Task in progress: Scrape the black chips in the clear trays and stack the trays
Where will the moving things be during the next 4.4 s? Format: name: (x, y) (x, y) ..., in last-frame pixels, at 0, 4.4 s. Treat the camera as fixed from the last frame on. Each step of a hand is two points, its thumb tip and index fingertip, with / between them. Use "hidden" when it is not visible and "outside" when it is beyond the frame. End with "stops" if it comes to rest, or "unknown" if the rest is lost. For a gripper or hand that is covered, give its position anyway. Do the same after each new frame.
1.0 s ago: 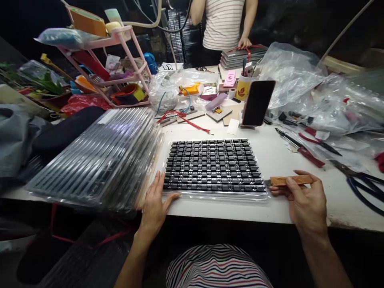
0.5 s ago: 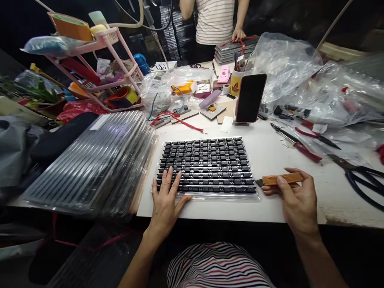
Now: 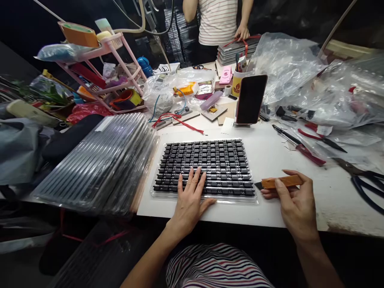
orange-handled scraper knife: (278, 182) (296, 161)
clear tray of black chips: (204, 170) (208, 177)
clear ribbed plastic tray lid: (95, 158) (75, 114)
left hand: (213, 197)/(206, 173) (92, 188)/(64, 171)
right hand: (276, 180)/(286, 171) (289, 172)/(283, 163)

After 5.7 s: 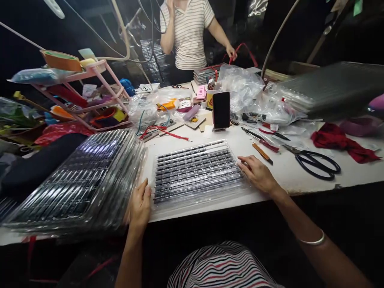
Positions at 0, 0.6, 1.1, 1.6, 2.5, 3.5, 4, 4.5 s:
clear tray of black chips: (197, 174) (200, 175) (213, 193) (245, 208) (335, 245) (342, 256) hidden hidden
clear ribbed plastic tray lid: (197, 170) (198, 172) (212, 190) (250, 208) (339, 244) (344, 254) hidden hidden
left hand: (151, 186)/(151, 179) (158, 180)/(158, 170) (170, 176)/(173, 170) (221, 183)/(214, 174) (304, 230)/(298, 233) unknown
right hand: (239, 164)/(236, 159) (231, 158)/(226, 152) (251, 187)/(251, 175) (323, 245)/(306, 232) outside (360, 223)/(364, 216) unknown

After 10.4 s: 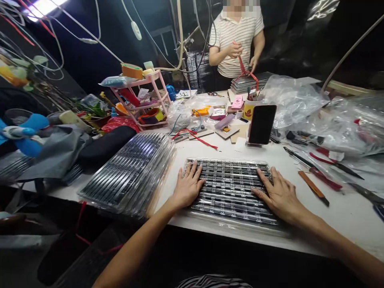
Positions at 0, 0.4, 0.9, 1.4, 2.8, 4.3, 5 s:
clear tray of black chips: (229, 192) (225, 187) (223, 187) (226, 188) (225, 162) (226, 184) (223, 179)
clear ribbed plastic tray lid: (229, 189) (225, 185) (225, 184) (225, 186) (225, 158) (226, 181) (224, 177)
left hand: (201, 175)/(200, 163) (208, 174)/(201, 161) (211, 175)/(208, 161) (186, 183)/(187, 171) (165, 157)/(170, 155) (213, 169)/(213, 158) (207, 196)/(206, 171)
right hand: (253, 186)/(258, 169) (243, 190)/(241, 169) (237, 174)/(238, 157) (260, 187)/(255, 173) (294, 160)/(292, 152) (239, 169)/(235, 161) (260, 209)/(253, 186)

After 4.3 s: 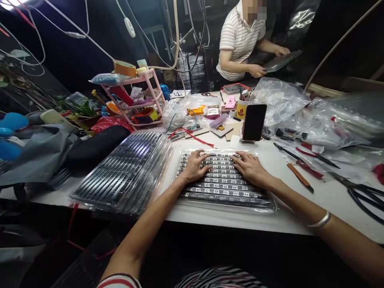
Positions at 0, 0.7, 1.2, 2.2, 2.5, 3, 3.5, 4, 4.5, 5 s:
clear ribbed plastic tray lid: (223, 176) (220, 172) (220, 174) (220, 160) (203, 147) (117, 159) (125, 163) (122, 163) stops
left hand: (210, 166)/(210, 155) (206, 192)/(203, 168) (206, 194)/(204, 171) (171, 176)/(169, 166) (141, 178)/(156, 174) (130, 185)/(136, 179) (136, 187)/(149, 181) (179, 196)/(171, 175) (185, 197)/(176, 175) (187, 200)/(176, 177)
right hand: (234, 165)/(230, 157) (255, 200)/(247, 180) (253, 200)/(247, 182) (278, 170)/(275, 157) (303, 166)/(276, 158) (269, 201)/(269, 203) (266, 196)/(267, 200) (261, 206)/(260, 183) (253, 206)/(258, 174) (246, 172)/(250, 151)

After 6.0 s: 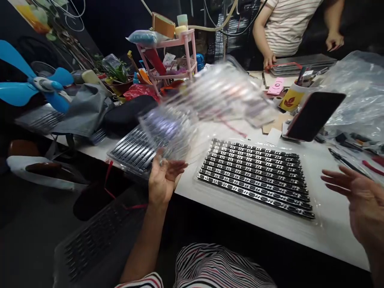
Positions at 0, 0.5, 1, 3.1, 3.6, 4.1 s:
clear tray of black chips: (255, 176) (255, 176) (251, 174) (250, 193) (259, 215) (277, 154)
clear ribbed plastic tray lid: (204, 108) (261, 174) (254, 171) (256, 192) (261, 216) (278, 147)
left hand: (170, 158)/(168, 148) (202, 162)/(203, 155) (222, 159)/(219, 147) (198, 201)/(212, 182) (193, 199)/(202, 188) (201, 139)/(205, 139)

